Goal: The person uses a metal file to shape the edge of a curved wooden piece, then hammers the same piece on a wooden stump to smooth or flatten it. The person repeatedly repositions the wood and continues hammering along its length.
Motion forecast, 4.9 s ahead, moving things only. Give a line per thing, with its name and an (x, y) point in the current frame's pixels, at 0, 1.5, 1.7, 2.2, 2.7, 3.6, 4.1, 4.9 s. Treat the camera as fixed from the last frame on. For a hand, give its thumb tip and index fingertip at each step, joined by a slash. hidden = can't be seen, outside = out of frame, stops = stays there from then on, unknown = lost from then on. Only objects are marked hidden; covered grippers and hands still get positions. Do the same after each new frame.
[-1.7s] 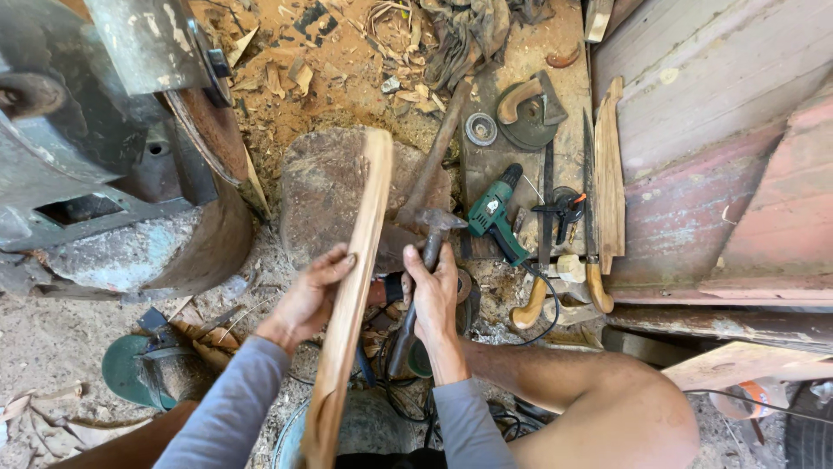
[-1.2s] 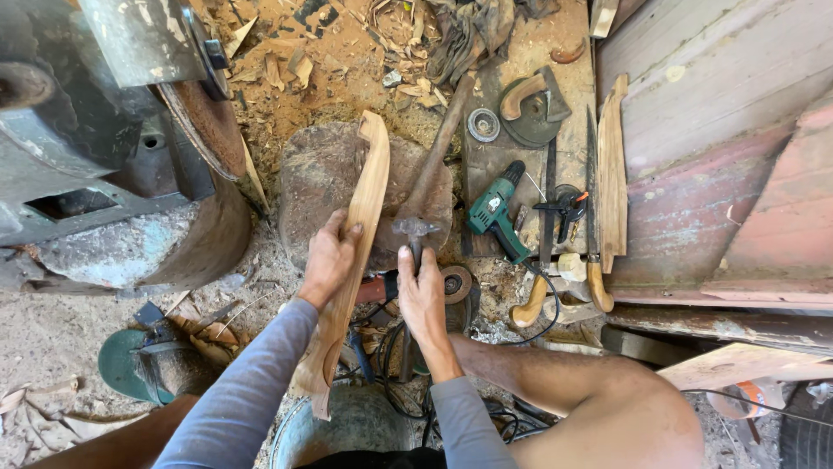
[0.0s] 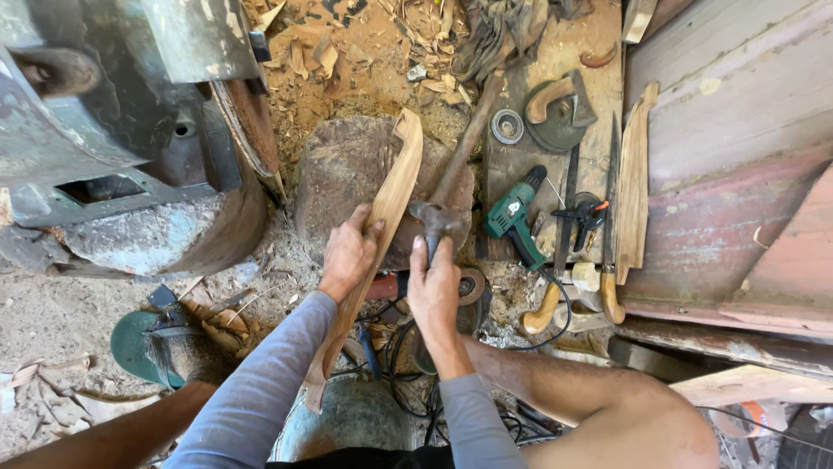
curved wooden piece: (370, 254) (411, 222) (452, 257) (394, 222) (393, 203) (389, 199) (389, 197) (387, 258)
hammer with dark metal handle: (432, 261) (460, 305) (482, 313) (445, 274) (437, 268) (424, 263) (415, 268) (421, 286)
left hand: (379, 226)/(371, 210) (424, 228)/(413, 210) (404, 268)/(444, 256) (401, 295)/(389, 284) (368, 264)/(355, 249) (367, 263)/(353, 247) (366, 261)/(350, 245) (375, 312)/(363, 298)
right hand: (417, 244)/(421, 249) (483, 256)/(453, 274) (512, 256)/(455, 270) (424, 266)/(431, 256) (429, 249)/(432, 258) (408, 247)/(415, 248) (403, 248)/(414, 251) (395, 265)/(415, 257)

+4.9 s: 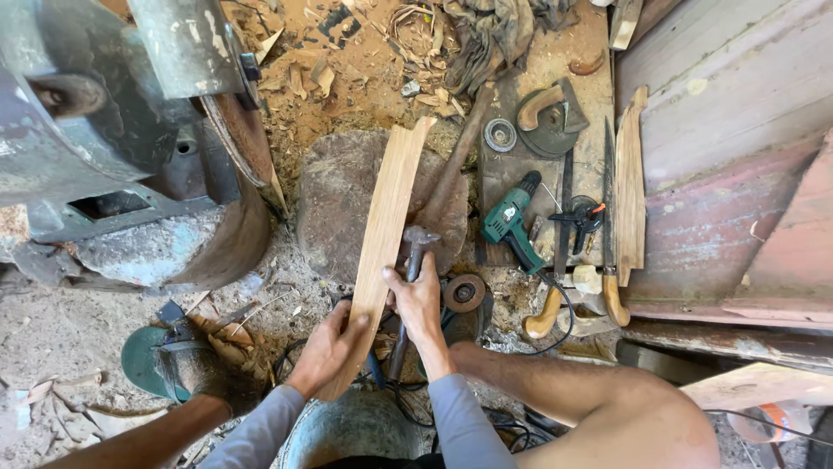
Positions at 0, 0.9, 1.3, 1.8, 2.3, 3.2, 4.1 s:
curved wooden piece: (377, 261) (365, 240) (360, 246) (363, 237) (361, 234) (400, 263) (378, 226)
hammer with dark metal handle: (411, 287) (429, 259) (434, 249) (426, 254) (404, 262) (449, 280) (440, 262)
left hand: (366, 313)/(355, 302) (367, 240)/(351, 226) (369, 239)/(363, 235) (367, 237)/(348, 221) (367, 237)/(350, 223) (366, 248)/(385, 232) (369, 242)/(357, 226)
right hand: (385, 267)/(404, 258) (414, 240)/(423, 245) (421, 234)/(424, 240) (411, 238)/(418, 243) (395, 244)/(402, 245) (457, 263)/(412, 270) (428, 245)/(432, 243)

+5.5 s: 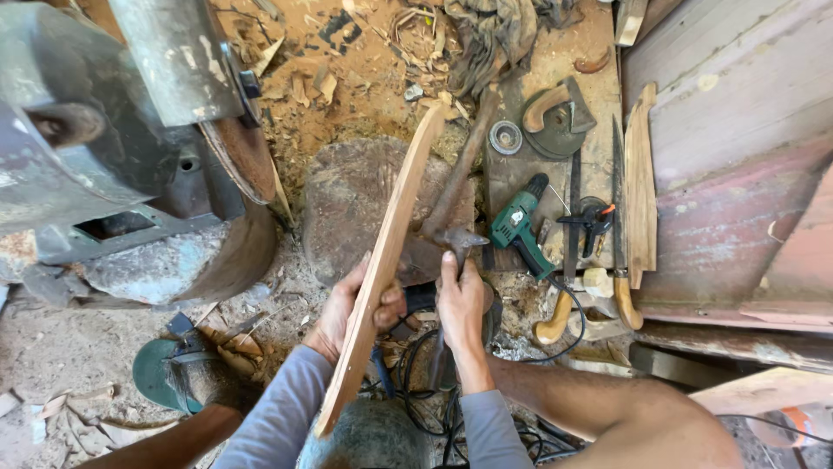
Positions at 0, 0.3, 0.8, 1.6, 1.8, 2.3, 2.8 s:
curved wooden piece: (383, 267) (387, 275) (412, 210) (397, 199) (395, 198) (397, 199) (527, 306)
hammer with dark metal handle: (453, 289) (447, 293) (439, 295) (443, 277) (438, 270) (425, 278) (473, 327)
left hand: (368, 254)/(394, 269) (373, 263)/(415, 281) (398, 247)/(389, 225) (381, 231)/(368, 224) (382, 232)/(369, 226) (381, 232)/(368, 228) (380, 260)/(390, 234)
right hand: (448, 258)/(441, 272) (432, 260)/(436, 267) (408, 286)/(430, 269) (426, 259)/(436, 268) (420, 257)/(429, 260) (413, 262)/(417, 266) (498, 258)/(435, 274)

